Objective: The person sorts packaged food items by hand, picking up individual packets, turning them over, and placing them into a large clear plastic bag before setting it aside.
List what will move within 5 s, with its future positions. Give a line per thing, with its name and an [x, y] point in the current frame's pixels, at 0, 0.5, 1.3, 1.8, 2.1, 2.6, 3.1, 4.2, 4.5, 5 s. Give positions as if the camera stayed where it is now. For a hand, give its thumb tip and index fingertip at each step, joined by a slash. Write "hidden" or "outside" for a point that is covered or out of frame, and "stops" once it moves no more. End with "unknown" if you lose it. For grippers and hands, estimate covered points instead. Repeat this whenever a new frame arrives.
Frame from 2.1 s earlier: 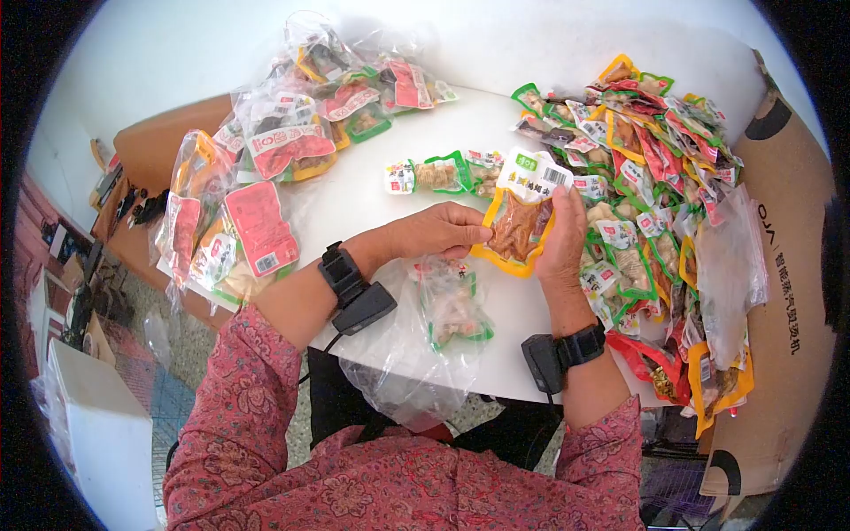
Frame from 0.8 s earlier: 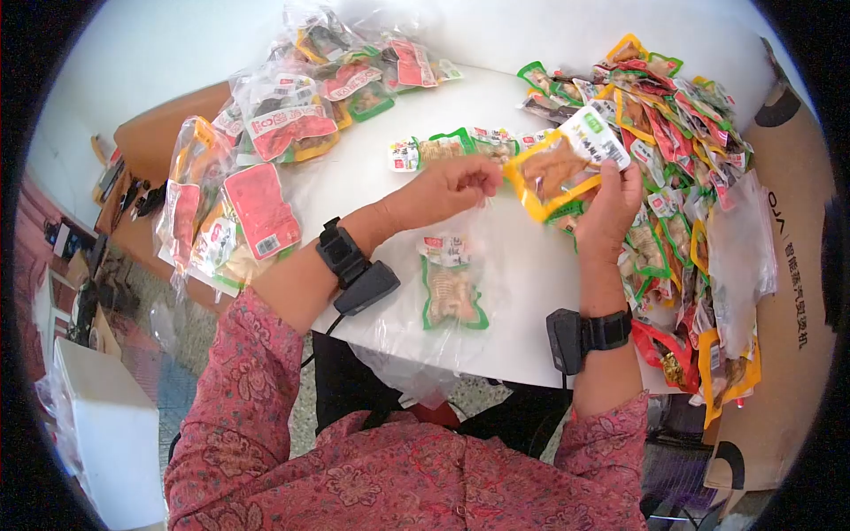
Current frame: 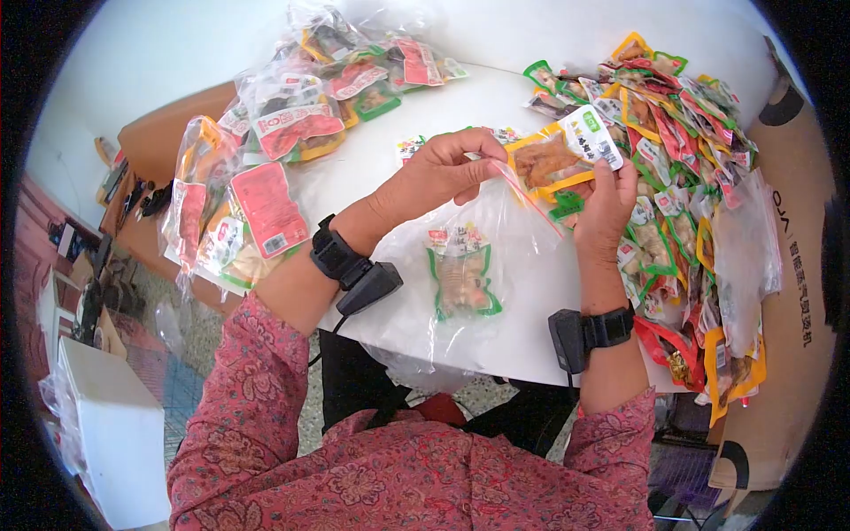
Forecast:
yellow-edged meat snack packet: [560, 155] [560, 154] [432, 256] stops
clear plastic zip bag: [458, 272] [459, 284] [431, 283] [434, 280] [448, 281] [464, 287] [438, 291] [436, 293] [437, 293] [454, 292]
left hand: [499, 165]/[501, 170] [494, 193]/[483, 202] [484, 163]/[481, 158] [481, 160]/[481, 162] [488, 189]/[486, 192] [490, 185]/[488, 193] [485, 188]/[486, 193] [484, 174]/[484, 179] [484, 169]/[478, 181] [485, 194]/[482, 201]
right hand: [603, 159]/[603, 153] [605, 158]/[603, 152] [486, 227]/[473, 219] [501, 212]/[500, 197] [511, 215]/[503, 198] [510, 209]/[508, 199] [509, 205]/[509, 195] [510, 208]/[505, 193] [507, 211]/[506, 198] [509, 207]/[510, 202]

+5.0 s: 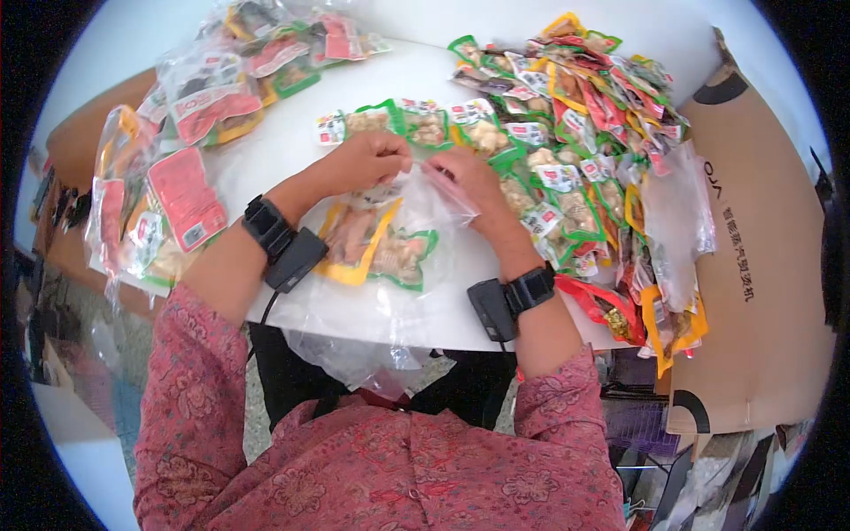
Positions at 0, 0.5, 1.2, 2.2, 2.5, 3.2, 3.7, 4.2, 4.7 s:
clear plastic zip bag: [382, 265] [382, 264] [385, 264] [396, 283] [399, 285] [394, 283] [391, 275] stops

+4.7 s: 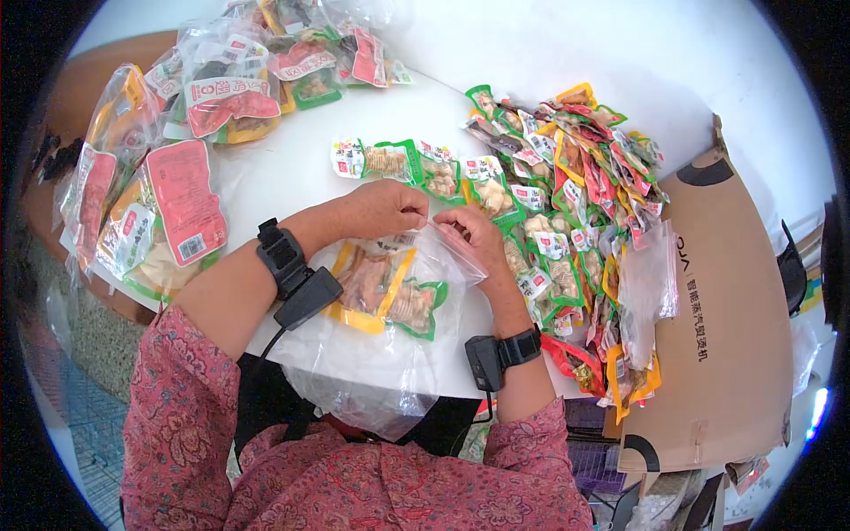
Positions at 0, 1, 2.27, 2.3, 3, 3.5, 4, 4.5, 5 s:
clear plastic zip bag: [385, 319] [386, 317] [392, 308] [392, 308] [392, 310] [415, 322] stops
large green-edged snack packet: hidden hidden hidden hidden [559, 125] [452, 175] [446, 179] [468, 173] [486, 172]
left hand: [421, 225]/[412, 225] [419, 226]/[414, 225] [430, 216]/[416, 221] [430, 216]/[416, 221] [422, 201]/[423, 212] [437, 179]/[423, 198] [442, 215]/[439, 210] [444, 201]/[447, 200] [458, 201]/[466, 197]
right hand: [441, 230]/[443, 222] [443, 229]/[443, 222] [613, 172]/[613, 165] [614, 171]/[615, 164] [596, 130]/[595, 131] [471, 192]/[461, 192] [448, 212]/[443, 198] [456, 202]/[456, 187] [490, 193]/[474, 190]

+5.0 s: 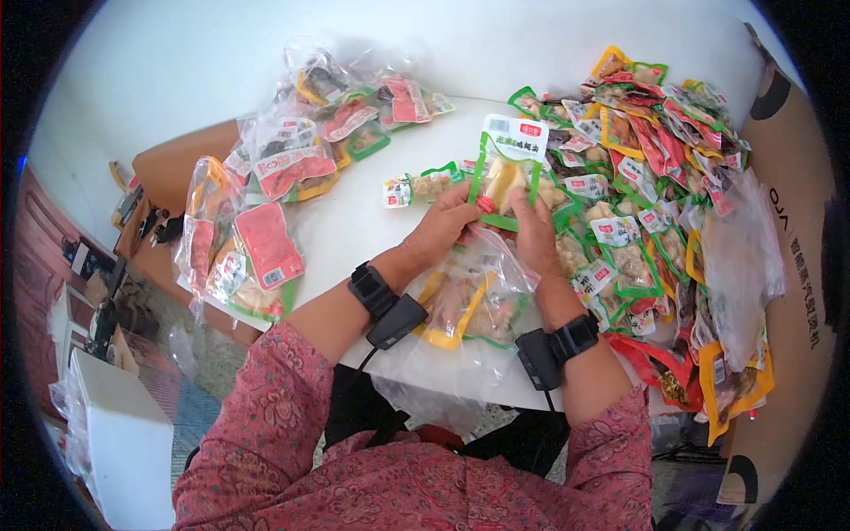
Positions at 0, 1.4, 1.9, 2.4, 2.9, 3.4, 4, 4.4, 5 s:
large green-edged snack packet: [507, 171] [502, 170] [522, 196] [522, 205] [498, 234] [499, 235] [501, 240] [503, 241] [513, 226]
left hand: [484, 207]/[495, 201] [486, 202]/[491, 201] [498, 223]/[499, 223] [502, 226]/[506, 232] [482, 196]/[485, 211] [476, 188]/[476, 214] [484, 210]/[489, 214] [483, 222]/[488, 217] [495, 222]/[500, 228]
right hand: [517, 191]/[506, 193] [512, 193]/[499, 191] [541, 182]/[532, 181] [544, 182]/[541, 176] [529, 186]/[515, 193] [534, 184]/[517, 184] [534, 186]/[523, 196] [535, 186]/[524, 195] [553, 181]/[538, 186]

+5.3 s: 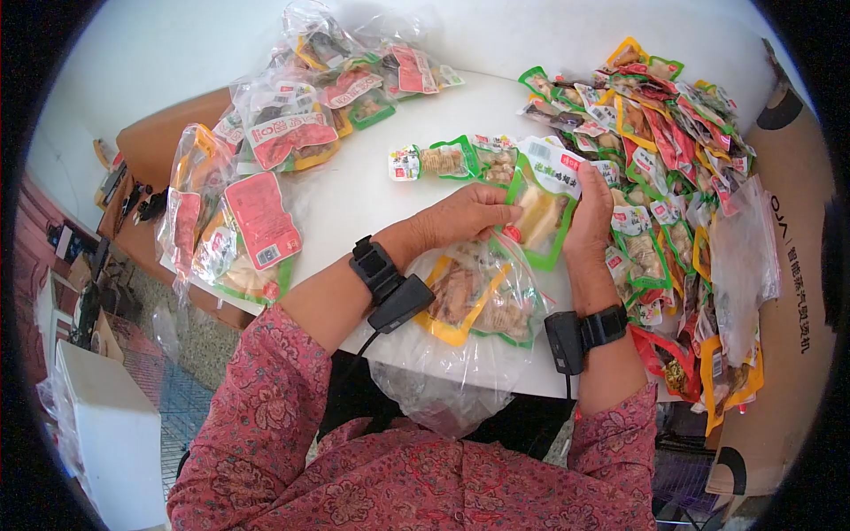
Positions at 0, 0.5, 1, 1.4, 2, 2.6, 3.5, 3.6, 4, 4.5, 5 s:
clear plastic zip bag: [471, 324] [471, 324] [471, 324] [471, 324] [471, 324] [471, 324] [471, 324] [471, 324] [473, 313] [451, 306] [451, 313]
large green-edged snack packet: [539, 202] [533, 176] [546, 169] [546, 160] [539, 192] [522, 207] [519, 217] [525, 209] [548, 189] [459, 275] [461, 306]
left hand: [521, 214]/[519, 226] [513, 192]/[520, 194] [523, 211]/[515, 223] [511, 186]/[512, 203] [510, 179]/[524, 197] [515, 193]/[517, 201] [502, 164]/[504, 200] [504, 170]/[502, 196] [504, 204]/[503, 199] [496, 181]/[478, 180] [500, 199]/[486, 201]
right hand: [589, 162]/[571, 162] [567, 166]/[553, 166] [580, 166]/[568, 166] [587, 160]/[564, 150] [572, 166]/[565, 169] [561, 167]/[551, 169] [556, 166]/[537, 166] [551, 166]/[536, 168] [588, 162]/[580, 149] [499, 229]/[495, 229] [507, 219]/[504, 228]

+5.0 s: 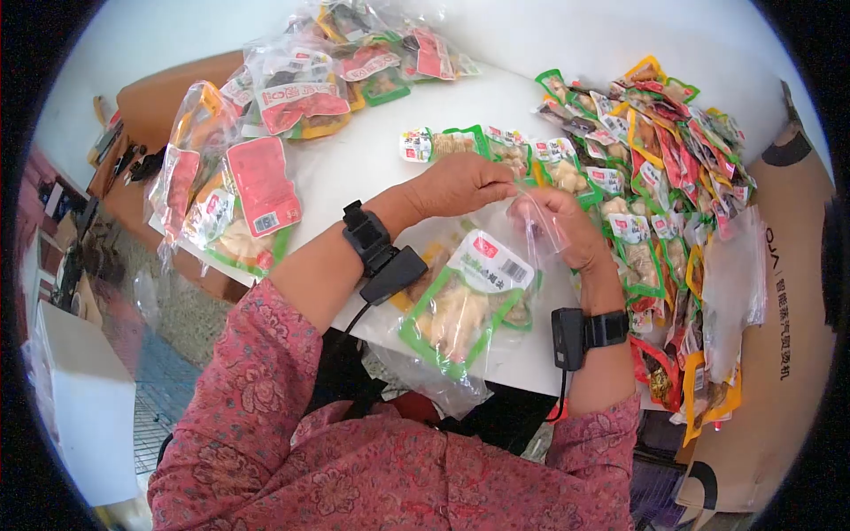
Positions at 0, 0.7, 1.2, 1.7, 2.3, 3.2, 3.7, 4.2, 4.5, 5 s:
clear plastic zip bag: [467, 299] [467, 294] [468, 278] [472, 285] [470, 285] [467, 289] [470, 288] [464, 281] stops
small dark snack packet: hidden hidden hidden hidden hidden hidden [571, 124] [571, 124] [578, 127] [563, 104]
left hand: [513, 192]/[498, 192] [502, 191]/[494, 187] [498, 157]/[491, 169] [501, 171]/[494, 178] [499, 181]/[493, 183] [499, 178]/[492, 177] [499, 181]/[493, 184] [498, 180]/[493, 180] [498, 178]/[490, 179] [507, 168]/[512, 172]
right hand: [519, 212]/[513, 221] [551, 182]/[550, 178] [525, 198]/[522, 193] [502, 221]/[505, 218] [501, 217]/[508, 217] [504, 215]/[505, 213] [502, 216]/[506, 214] [535, 183]/[539, 183] [608, 140]/[601, 135] [628, 114]/[613, 108]

